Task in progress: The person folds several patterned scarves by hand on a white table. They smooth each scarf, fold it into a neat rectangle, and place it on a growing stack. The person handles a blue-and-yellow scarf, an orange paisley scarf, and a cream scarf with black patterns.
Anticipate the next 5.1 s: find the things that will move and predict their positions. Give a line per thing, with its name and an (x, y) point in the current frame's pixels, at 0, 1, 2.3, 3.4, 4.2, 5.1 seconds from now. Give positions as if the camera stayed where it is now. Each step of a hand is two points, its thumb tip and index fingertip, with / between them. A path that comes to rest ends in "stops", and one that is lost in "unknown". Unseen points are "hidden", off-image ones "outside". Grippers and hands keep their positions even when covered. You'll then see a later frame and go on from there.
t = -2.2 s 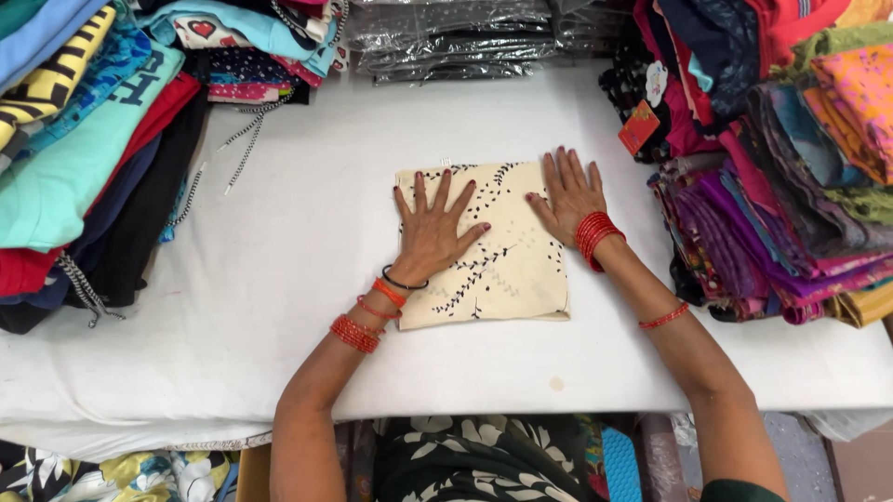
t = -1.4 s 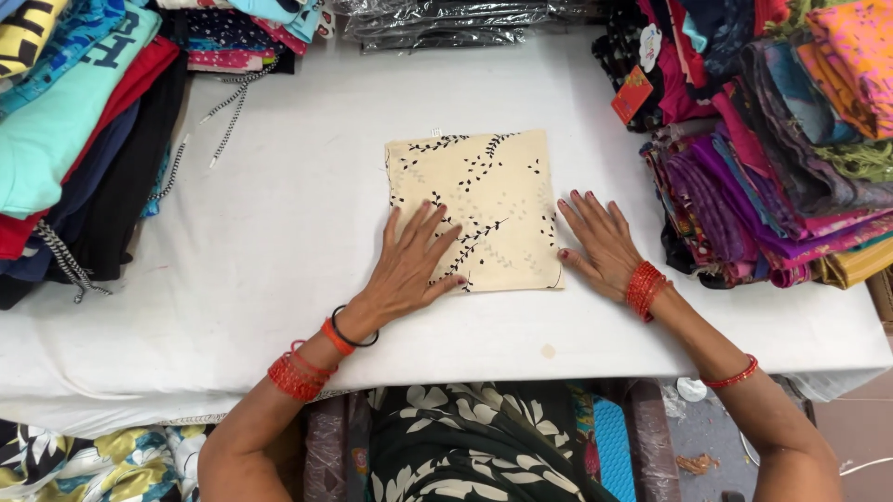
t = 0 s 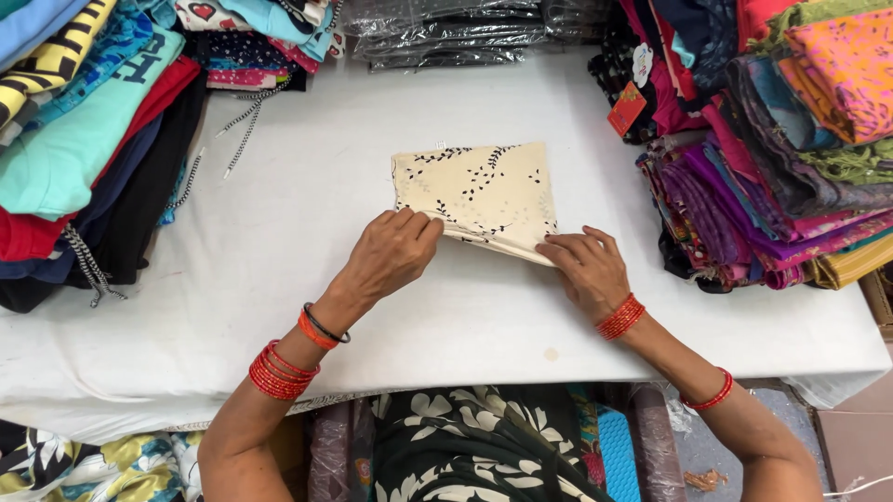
left hand: (424, 235)/(424, 234) (402, 122)/(421, 105) (413, 219)/(420, 212) (479, 204)/(479, 167) (439, 187)/(417, 148) (426, 182)/(399, 150)
right hand: (557, 265)/(539, 246) (566, 127)/(561, 119) (560, 219)/(552, 210) (482, 204)/(491, 162) (515, 196)/(531, 150) (531, 185)/(543, 149)

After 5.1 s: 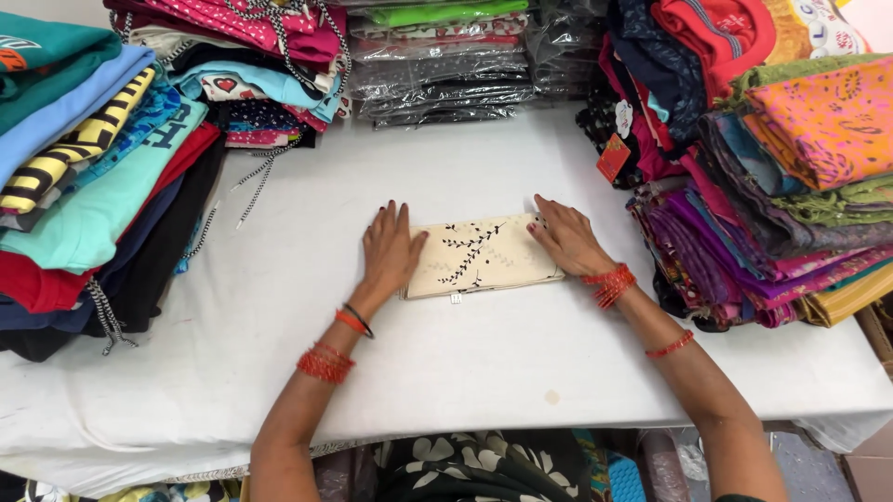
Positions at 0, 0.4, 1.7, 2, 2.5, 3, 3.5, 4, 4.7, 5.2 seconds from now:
cream scarf with black leaf pattern: (481, 257) (479, 255) (490, 243) (492, 239) (492, 239) (483, 241) (473, 243) (465, 235) (462, 239) (783, 83)
left hand: (427, 230)/(401, 200) (415, 244)/(410, 225) (429, 270)/(450, 246) (490, 244)/(487, 210) (475, 244)/(473, 212) (435, 239)/(407, 216) (419, 238)/(417, 220) (418, 227)/(393, 205) (417, 229)/(421, 206) (678, 143)/(689, 54)
right hand: (529, 230)/(539, 195) (527, 236)/(530, 212) (576, 250)/(548, 232) (494, 246)/(499, 204) (524, 226)/(548, 185) (532, 228)/(558, 217) (523, 228)/(532, 221) (509, 228)/(547, 217) (519, 222)/(534, 212) outside

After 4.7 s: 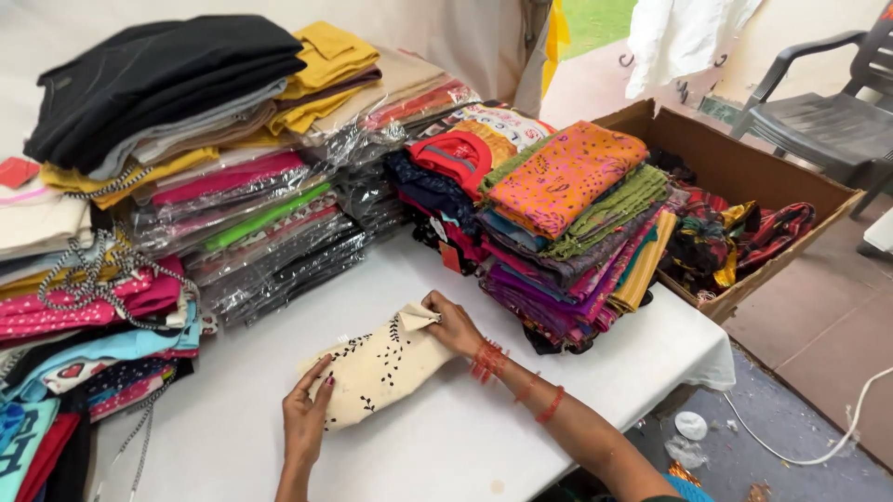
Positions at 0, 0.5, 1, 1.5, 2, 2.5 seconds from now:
cream scarf with black leaf pattern: (377, 367) (512, 161) (537, 174) stops
left hand: (333, 381)/(328, 358) (474, 225)/(448, 167) (475, 211)/(459, 177) (549, 214)/(547, 172) (554, 229)/(550, 184) (653, 420)/(676, 386)
right hand: (417, 327)/(425, 312) (565, 105)/(565, 82) (579, 135)/(595, 112) (554, 151)/(556, 122) (568, 151)/(571, 124) (681, 156)/(682, 153)

